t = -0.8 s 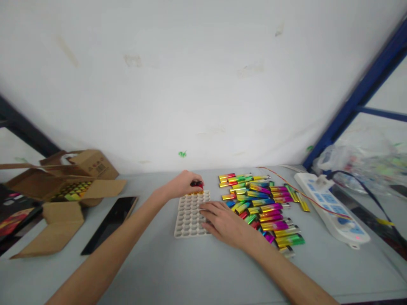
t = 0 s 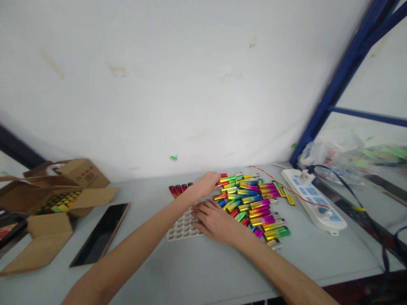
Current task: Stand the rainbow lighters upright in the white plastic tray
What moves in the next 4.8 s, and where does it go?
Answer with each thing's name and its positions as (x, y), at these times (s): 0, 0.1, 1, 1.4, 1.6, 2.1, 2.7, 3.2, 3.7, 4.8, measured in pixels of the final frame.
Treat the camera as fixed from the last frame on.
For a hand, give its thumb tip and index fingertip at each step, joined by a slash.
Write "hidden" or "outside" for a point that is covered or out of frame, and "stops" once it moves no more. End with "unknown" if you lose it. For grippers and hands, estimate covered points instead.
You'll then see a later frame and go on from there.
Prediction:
red and gold lighter: (221, 182) (220, 183) (184, 186) (175, 198) (177, 201) (179, 195) (198, 189) stops
red and gold lighter: (223, 175) (223, 175) (223, 175) (223, 175) (223, 175) (223, 175) (223, 175) (223, 175) (223, 175) (219, 166)
left hand: (220, 187)/(220, 186) (219, 187)/(220, 186) (191, 185)/(190, 191) (178, 190)/(176, 204) (179, 193)/(178, 206) (181, 183)/(186, 189) (202, 188)/(201, 186) (202, 190)/(200, 189) (212, 184)/(210, 179) (220, 171)/(222, 168)

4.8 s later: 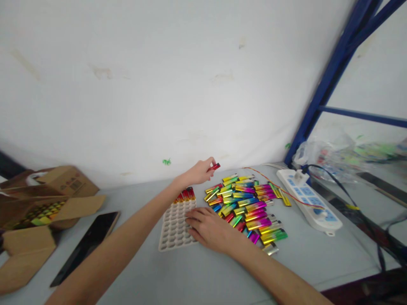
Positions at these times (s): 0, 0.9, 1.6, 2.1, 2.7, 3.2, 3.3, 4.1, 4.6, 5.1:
red and gold lighter: (213, 169) (175, 204) (152, 193) (161, 200) (163, 201) stops
left hand: (214, 174)/(216, 171) (179, 195)/(176, 209) (160, 187)/(162, 192) (165, 202)/(166, 200) (170, 203)/(170, 201) (169, 202)/(168, 201) (168, 201)/(168, 198) (170, 205)/(170, 189) (215, 185)/(215, 180) (223, 186)/(221, 181)

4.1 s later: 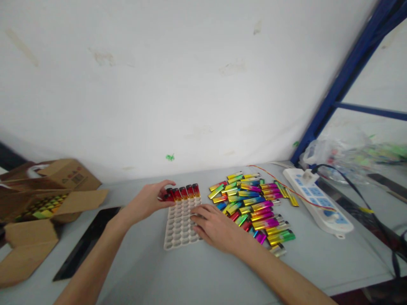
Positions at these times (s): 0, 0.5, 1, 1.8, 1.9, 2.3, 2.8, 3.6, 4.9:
red and gold lighter: (218, 186) (218, 186) (219, 185) (169, 201) (168, 202) (171, 205) (165, 201) (176, 197) (177, 194)
red and gold lighter: hidden hidden hidden (217, 204) (217, 204) (217, 204) (217, 204) (217, 204) (223, 190)
left hand: (175, 202)/(175, 185) (221, 182)/(220, 177) (228, 184)/(226, 179) (175, 186)/(171, 207) (172, 189)/(170, 209) (175, 195)/(171, 211) (169, 188)/(171, 196) (177, 199)/(177, 194) (223, 193)/(222, 196)

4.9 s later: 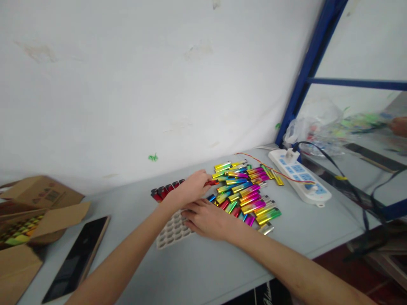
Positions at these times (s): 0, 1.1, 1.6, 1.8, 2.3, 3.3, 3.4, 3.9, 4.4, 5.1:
red and gold lighter: (211, 182) (160, 207) (146, 198) (154, 196) (166, 196) (171, 192) stops
red and gold lighter: (223, 197) (223, 197) (223, 197) (223, 197) (223, 197) (223, 197) (223, 197) (222, 203) (204, 182) (163, 202)
left hand: (211, 185)/(210, 188) (165, 196)/(165, 211) (150, 189)/(155, 189) (158, 193)/(158, 189) (170, 196)/(171, 192) (193, 192)/(196, 191) (209, 198)/(211, 199) (225, 207)/(219, 207) (211, 184)/(212, 185) (164, 187)/(170, 207)
right hand: (185, 223)/(185, 218) (186, 226)/(179, 218) (186, 226)/(180, 219) (186, 226)/(181, 219) (186, 225)/(180, 218) (187, 222)/(183, 215) (191, 221)/(184, 214) (194, 221)/(181, 210) (188, 225)/(180, 217) (187, 223)/(180, 216)

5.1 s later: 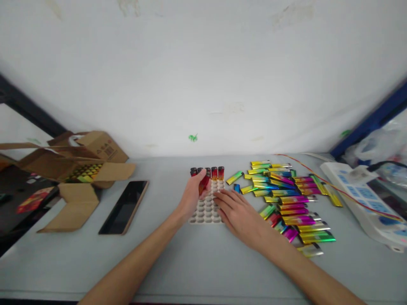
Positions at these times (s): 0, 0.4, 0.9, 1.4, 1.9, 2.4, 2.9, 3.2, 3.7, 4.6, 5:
red and gold lighter: (203, 183) (203, 183) (203, 175) (212, 173) (211, 174) (215, 174) stops
red and gold lighter: (273, 220) (273, 220) (273, 220) (273, 220) (273, 220) (273, 220) (273, 220) (273, 220) (272, 213) (208, 190) (207, 191)
left hand: (206, 169)/(208, 189) (209, 173)/(208, 187) (209, 166)/(209, 174) (220, 175)/(219, 171) (217, 177)/(216, 175) (218, 178)/(223, 169) (266, 220)/(262, 221) (273, 224)/(266, 219) (274, 217)/(270, 219) (210, 174)/(211, 196) (209, 179)/(211, 193)
right hand: (219, 210)/(212, 201) (219, 211)/(212, 201) (218, 210)/(212, 200) (218, 210)/(212, 203) (218, 209)/(213, 202) (216, 208)/(214, 203) (284, 160)/(284, 175) (274, 164)/(279, 178) (281, 162)/(282, 183) (240, 191)/(230, 179) (230, 201)/(223, 198)

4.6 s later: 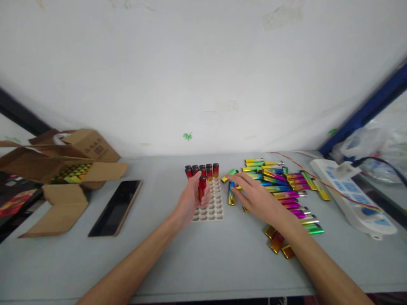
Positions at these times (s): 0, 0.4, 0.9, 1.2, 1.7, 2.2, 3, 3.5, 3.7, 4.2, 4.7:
red and gold lighter: (202, 188) (201, 189) (204, 181) (214, 169) (214, 172) stops
left hand: (204, 172)/(205, 194) (204, 177)/(205, 190) (209, 168)/(213, 177) (222, 167)/(222, 163) (221, 177)/(221, 174) (221, 175)/(220, 173) (205, 171)/(209, 160) (202, 175)/(194, 157) stops
right hand: (234, 189)/(224, 177) (225, 198)/(218, 195) (221, 200)/(222, 197) (237, 181)/(244, 193) (242, 178)/(253, 189) (261, 167)/(273, 181) (317, 155)/(300, 164) (305, 174)/(301, 165) (293, 204)/(290, 185) (283, 196)/(282, 186) (269, 196)/(291, 179)

